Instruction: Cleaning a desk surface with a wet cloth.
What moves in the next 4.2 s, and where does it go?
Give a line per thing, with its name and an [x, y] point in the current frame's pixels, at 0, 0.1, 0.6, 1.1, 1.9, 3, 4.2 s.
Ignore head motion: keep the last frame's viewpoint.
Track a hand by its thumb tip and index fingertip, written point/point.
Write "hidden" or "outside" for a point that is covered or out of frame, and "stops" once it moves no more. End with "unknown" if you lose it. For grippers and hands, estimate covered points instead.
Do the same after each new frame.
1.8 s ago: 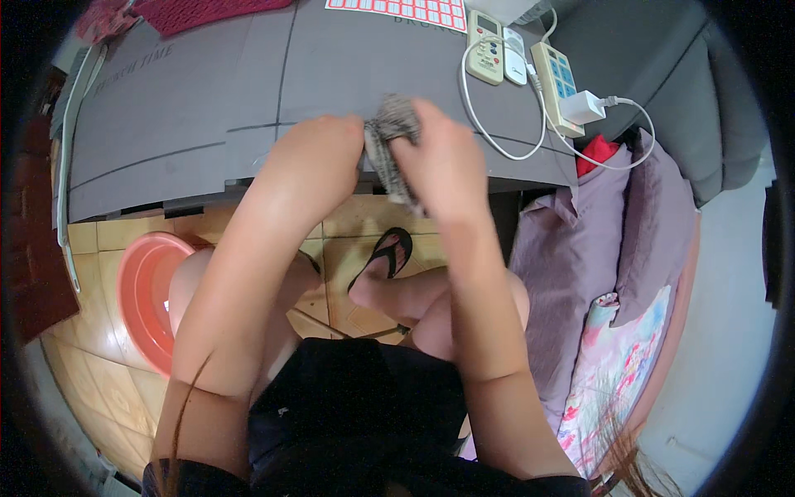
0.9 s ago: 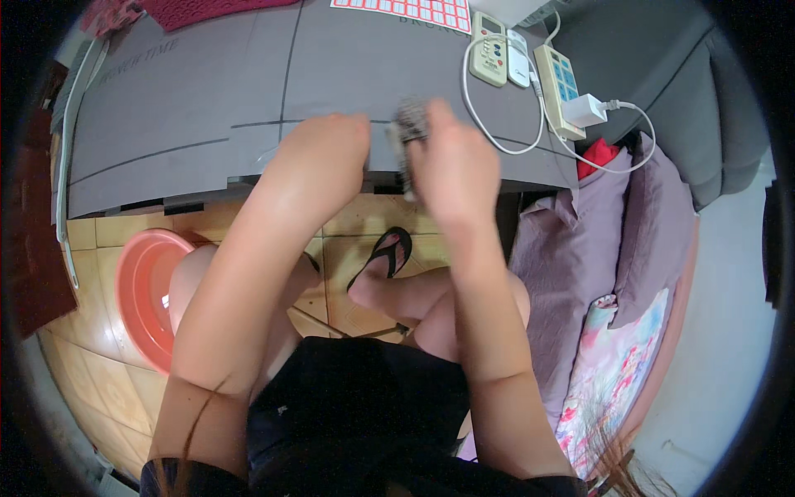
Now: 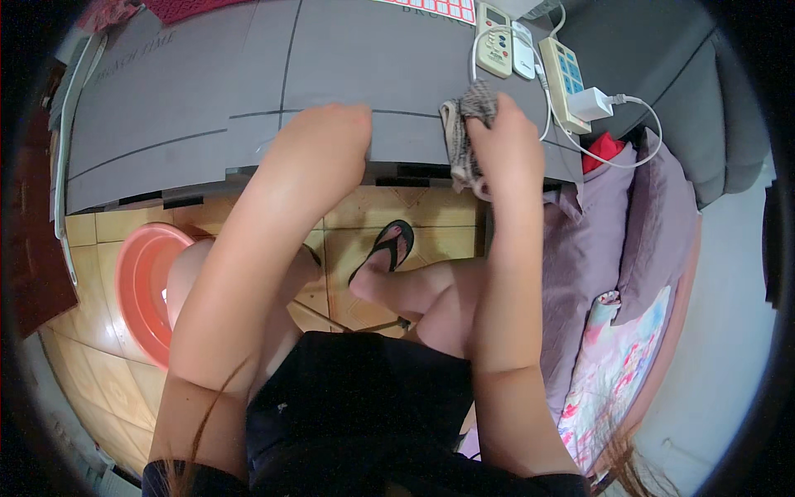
gray striped cleaning cloth: [470, 134] [430, 130] [424, 153] [414, 134] [345, 94] [327, 61] [324, 102]
left hand: [350, 159]/[346, 135] [346, 158]/[343, 135] [346, 157]/[344, 137] [402, 109]/[387, 105] [356, 99]/[344, 51] [361, 81]/[330, 28] [363, 92]/[335, 33]
right hand: [468, 121]/[483, 113] [442, 131]/[451, 124] [435, 152]/[449, 140] [444, 96]/[421, 84] [388, 115]/[396, 86] [367, 122]/[382, 83] [375, 122]/[387, 88]

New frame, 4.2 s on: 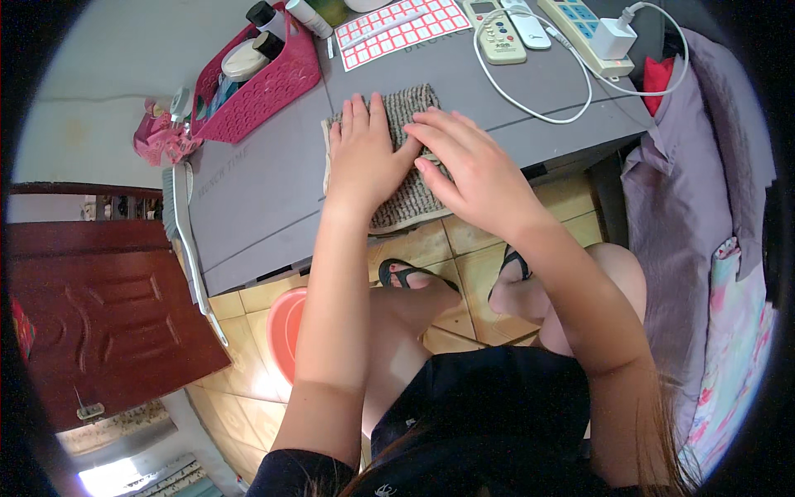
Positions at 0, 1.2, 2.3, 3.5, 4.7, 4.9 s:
gray striped cleaning cloth: [390, 157] [391, 155] [400, 163] [402, 169] [425, 148] [428, 149]
left hand: [416, 135]/[368, 97] [446, 159]/[387, 111] [357, 130]/[344, 119] [344, 132]/[344, 131] [331, 129]/[336, 112] [378, 123]/[371, 104]
right hand: [423, 164]/[419, 132] [429, 153]/[425, 119] [437, 158]/[444, 135] [444, 141]/[461, 121] [484, 106]/[483, 106] [467, 111]/[469, 81]

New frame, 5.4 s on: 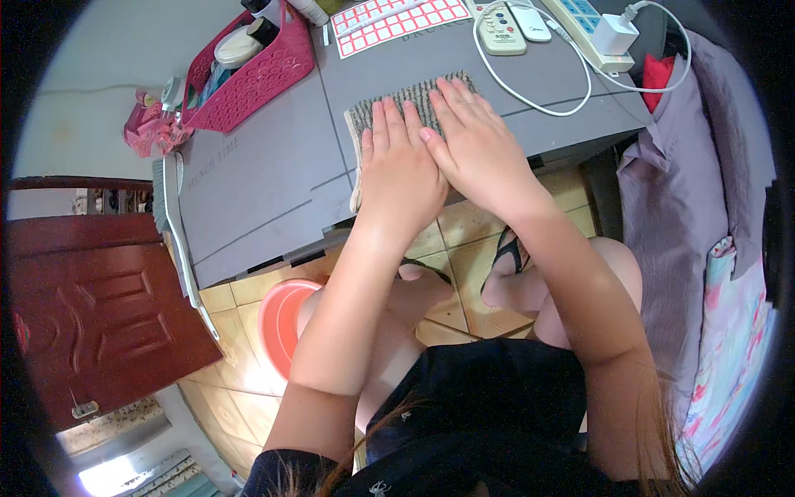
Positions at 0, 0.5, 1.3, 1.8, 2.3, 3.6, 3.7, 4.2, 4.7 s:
gray striped cleaning cloth: [416, 132] [411, 126] [417, 147] [414, 158] [418, 149] [556, 138] [549, 146] [571, 193] [613, 181]
left hand: [430, 150]/[404, 107] [430, 133]/[403, 92] [429, 166]/[404, 132] [425, 192]/[400, 170] [433, 165]/[407, 167] [558, 155]/[562, 123] [549, 168]/[560, 141] [548, 190]/[546, 166] [605, 154]/[595, 122]
right hand: [426, 135]/[442, 94] [424, 120]/[437, 83] [435, 155]/[444, 113] [436, 169]/[439, 132] [438, 157]/[448, 127] [636, 102]/[627, 129] [637, 108]/[629, 133] [580, 120]/[575, 130] [630, 132]/[598, 111]

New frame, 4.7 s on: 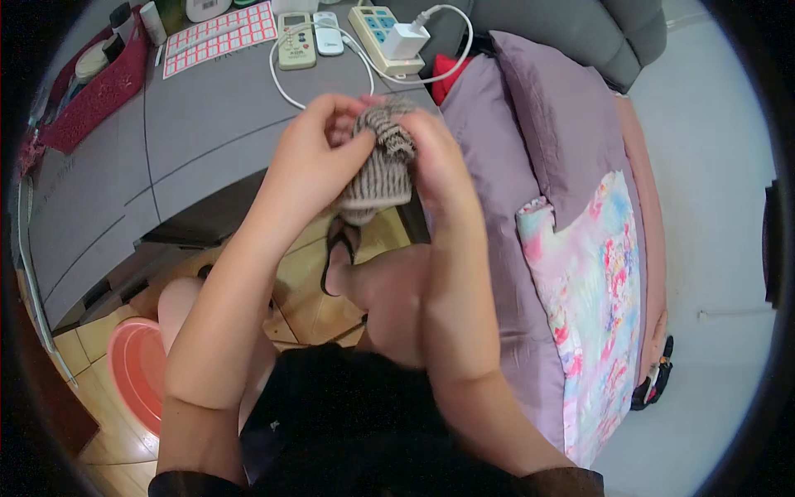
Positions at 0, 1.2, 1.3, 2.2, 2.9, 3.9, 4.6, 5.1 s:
gray striped cleaning cloth: [378, 159] [411, 133] [411, 129] [405, 130] [399, 141] [400, 127] [368, 147] [386, 146]
left hand: [363, 135]/[358, 112] [348, 162]/[353, 128] [347, 164]/[353, 128] [344, 155]/[352, 126] [341, 160]/[349, 128] [343, 158]/[352, 126] [307, 137]/[299, 127] [301, 148]/[293, 133]
right hand: [391, 113]/[365, 103] [400, 100]/[414, 96] [396, 98]/[408, 94] [389, 106]/[396, 102] [391, 112]/[394, 109] [388, 100]/[395, 97] [366, 120]/[375, 117] [377, 117]/[385, 115]

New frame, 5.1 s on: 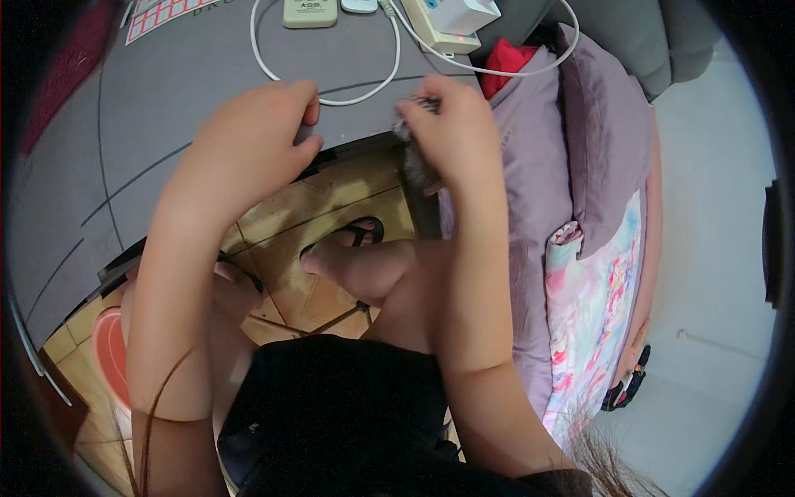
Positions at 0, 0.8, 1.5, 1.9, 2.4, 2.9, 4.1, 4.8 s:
gray striped cleaning cloth: [419, 144] [385, 162] [357, 169] [373, 171] [383, 170] [387, 169] [348, 163] [359, 156]
right hand: [412, 105]/[422, 101] [358, 127]/[370, 124] [351, 136]/[362, 131] [352, 139]/[375, 128] [353, 136]/[380, 126] [354, 135]/[382, 126] [340, 124]/[360, 116] [352, 110]/[372, 107]

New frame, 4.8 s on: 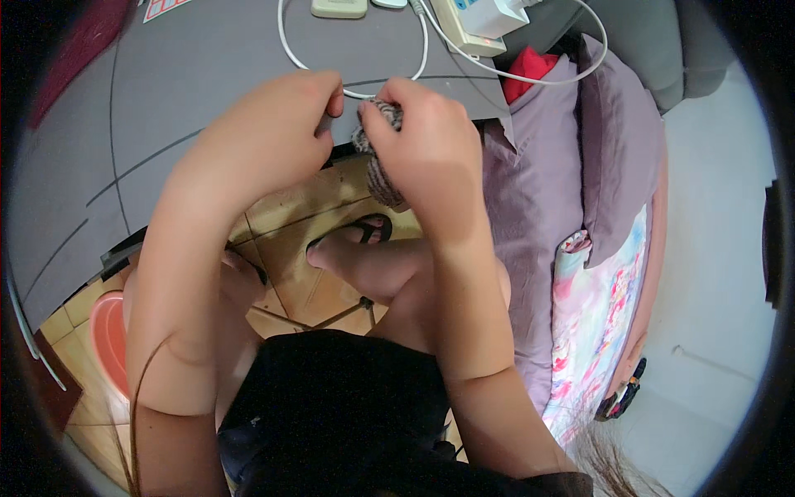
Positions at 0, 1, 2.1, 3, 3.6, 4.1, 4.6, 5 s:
gray striped cleaning cloth: [379, 152] [492, 130] [475, 134] [341, 131] [348, 143] [374, 142] [426, 132] [439, 130]
right hand: [376, 104]/[394, 103] [492, 85]/[498, 89] [471, 85]/[472, 92] [351, 120]/[369, 123] [359, 111]/[373, 116] [388, 103]/[399, 106] [424, 92]/[437, 92] [430, 85]/[436, 84]

